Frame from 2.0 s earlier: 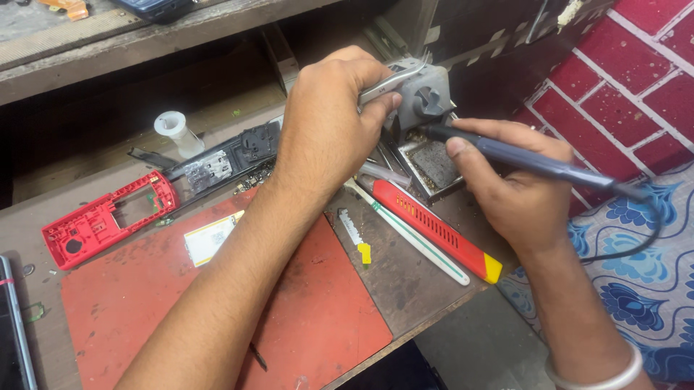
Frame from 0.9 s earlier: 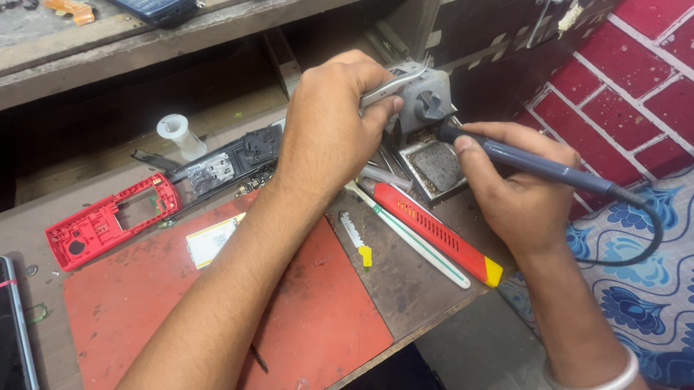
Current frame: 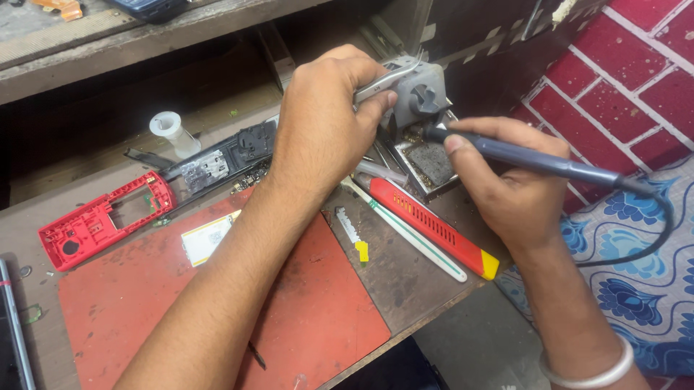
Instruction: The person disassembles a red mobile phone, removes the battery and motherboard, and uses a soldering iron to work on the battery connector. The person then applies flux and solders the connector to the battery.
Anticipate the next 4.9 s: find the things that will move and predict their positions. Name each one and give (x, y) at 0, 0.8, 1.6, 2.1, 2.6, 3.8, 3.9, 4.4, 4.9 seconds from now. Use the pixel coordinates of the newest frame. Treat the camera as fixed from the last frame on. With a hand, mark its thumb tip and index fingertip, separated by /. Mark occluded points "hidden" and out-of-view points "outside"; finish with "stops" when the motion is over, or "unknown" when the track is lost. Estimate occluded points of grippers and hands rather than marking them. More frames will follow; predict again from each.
blue soldering iron: (523, 157) (518, 158) (518, 159) (547, 159) (521, 156) (511, 162) (521, 154) (600, 147) (592, 162)
right hand: (455, 138)/(456, 124) (454, 137)/(455, 125) (454, 140)/(453, 125) (474, 133)/(471, 126) (458, 137)/(456, 123) (455, 136)/(455, 122) (456, 135)/(455, 122) (577, 125)/(550, 127) (586, 137)/(546, 147)

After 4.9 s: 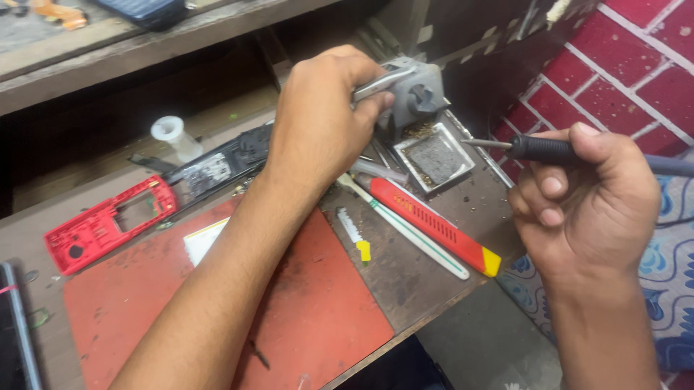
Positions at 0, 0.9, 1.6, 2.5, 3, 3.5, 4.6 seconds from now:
blue soldering iron: (596, 157) (420, 194) (424, 193) (418, 196) stops
curved metal tweezers: (381, 82) (150, 149) (144, 180) (215, 257) (214, 258) (214, 259) (25, 189)
white solder wire spool: (177, 139) (180, 159) (174, 168) (251, 242) (251, 241) (250, 242) (51, 188)
left hand: (390, 94)/(385, 78) (162, 160)/(141, 114) (177, 185)/(165, 151) (256, 261)/(245, 226) (256, 263)/(245, 225) (256, 262)/(243, 228) (49, 194)/(25, 164)
right hand: (590, 132)/(550, 143) (366, 188)/(354, 180) (378, 181)/(366, 184) (369, 195)/(364, 200) (368, 197)/(363, 201) (368, 200)/(362, 203) (364, 202)/(354, 201)

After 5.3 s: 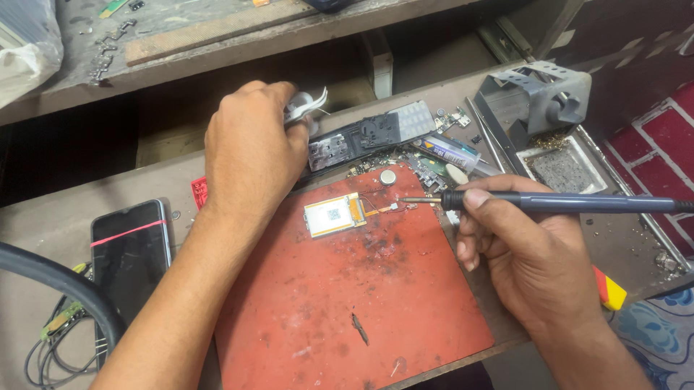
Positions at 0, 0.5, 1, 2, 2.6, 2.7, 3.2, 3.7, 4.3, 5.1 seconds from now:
blue soldering iron: (551, 202) (552, 204) (542, 214) (536, 218) (535, 219) (537, 219) (538, 220) (536, 224) (510, 250) (503, 246)
curved metal tweezers: (301, 109) (288, 122) (342, 193) hidden hidden hidden (352, 231) stops
left hand: (302, 120)/(296, 96) (299, 135)/(280, 87) (317, 215)/(340, 179) (334, 257)/(338, 228) (331, 262)/(335, 239) (331, 262)/(335, 238) (340, 259)/(335, 238) (337, 270)/(339, 239) (339, 263)/(338, 238) (341, 261)/(339, 241)
right hand: (482, 199)/(467, 193) (482, 199)/(465, 193) (468, 212)/(452, 195) (465, 215)/(450, 198) (464, 215)/(449, 195) (464, 215)/(449, 195) (465, 216)/(450, 197) (456, 221)/(441, 201) (427, 243)/(424, 216) (421, 243)/(417, 222)

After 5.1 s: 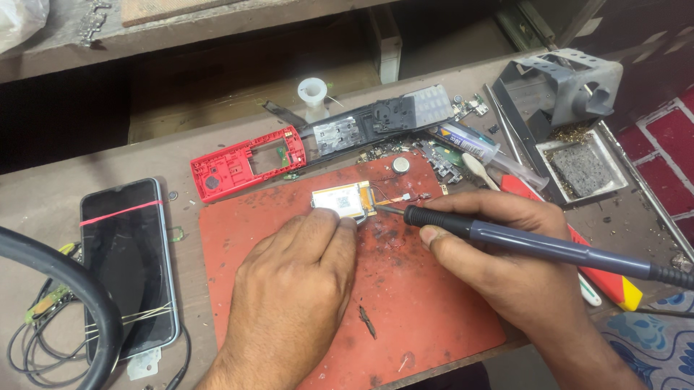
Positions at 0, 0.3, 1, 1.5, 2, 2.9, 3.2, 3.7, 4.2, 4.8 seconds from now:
blue soldering iron: (518, 241) (519, 241) (519, 240) (516, 238) (516, 240) (515, 237) (514, 236) (512, 233) (514, 237) (602, 219)
curved metal tweezers: (361, 220) (362, 221) (361, 221) (361, 221) (360, 221) (361, 222) (361, 222) (361, 222) (362, 223) (373, 212)
left hand: (346, 251)/(344, 229) (346, 251)/(344, 229) (345, 253)/(343, 229) (347, 251)/(343, 230) (347, 251)/(343, 230) (349, 251)/(344, 229) (350, 251)/(345, 229) (349, 251)/(345, 230) (350, 251)/(345, 231) (352, 246)/(369, 200)
right hand: (431, 235)/(426, 213) (431, 235)/(427, 213) (431, 236)/(426, 212) (428, 235)/(423, 209) (429, 236)/(423, 210) (427, 231)/(422, 207) (427, 231)/(422, 206) (423, 228)/(420, 202) (427, 229)/(422, 205) (550, 185)/(539, 155)

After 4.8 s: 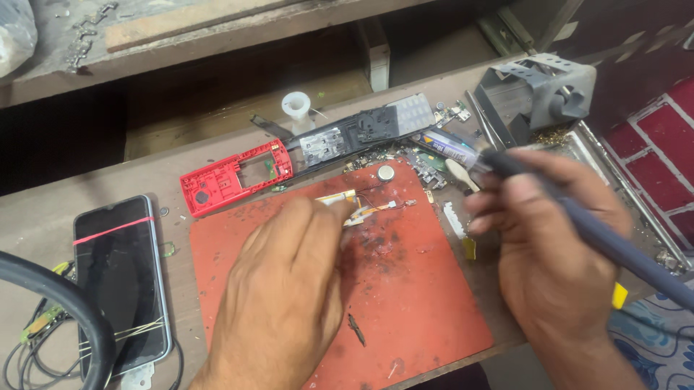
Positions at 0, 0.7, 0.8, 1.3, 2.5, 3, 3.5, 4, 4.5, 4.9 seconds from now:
blue soldering iron: (575, 217) (686, 221) (690, 223) outside (518, 232) (516, 233) (516, 232) (516, 232) (512, 189) (517, 203)
curved metal tweezers: (354, 219) (427, 124) (438, 110) (496, 35) (249, 133) stops
flux syringe: (458, 151) (506, 169) (507, 169) (522, 46) (302, 137) (301, 138) (296, 136) stops
left hand: (335, 252)/(349, 207) (473, 160)/(472, 160) (477, 157)/(483, 155) (506, 82)/(514, 18) (314, 148)/(248, 61) (311, 147)/(252, 63) (309, 144)/(245, 60) (309, 139)/(247, 58) (308, 142)/(245, 61) (309, 145)/(247, 67)
right hand: (525, 186)/(514, 157) outside/(664, 169) outside/(670, 172) outside/(665, 186) (447, 214)/(421, 196) (445, 214)/(419, 195) unknown

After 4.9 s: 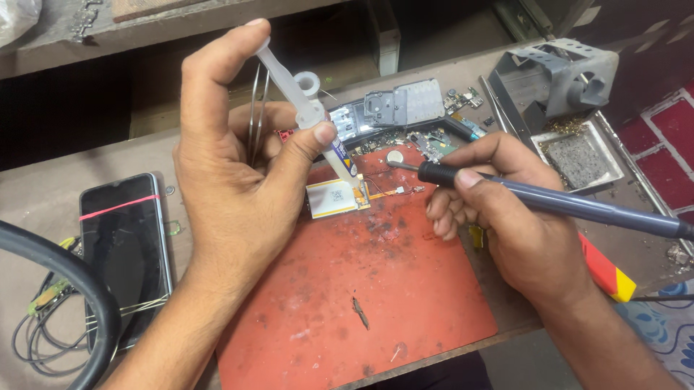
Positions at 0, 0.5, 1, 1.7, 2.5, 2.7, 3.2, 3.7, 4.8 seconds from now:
blue soldering iron: (542, 197) (542, 201) (541, 202) (540, 200) outside outside outside (571, 187) (534, 203)
curved metal tweezers: (257, 108) (252, 102) (253, 103) (253, 102) hidden hidden hidden (297, 149) hidden
flux syringe: (310, 114) (306, 105) (306, 105) (307, 103) (505, 116) (480, 119) stops
left hand: (322, 126)/(260, 38) (317, 111)/(253, 37) (317, 110)/(252, 35) (316, 112)/(252, 36) (451, 121)/(495, 92) (503, 123)/(543, 105) (468, 119)/(522, 90) (305, 167)/(305, 134) (320, 237)/(332, 212)
right hand: (471, 178)/(450, 168) (467, 179)/(448, 175) (467, 179)/(448, 175) (469, 179)/(449, 174) outside outside outside/(680, 151) (505, 171)/(478, 155) (442, 201)/(441, 190)

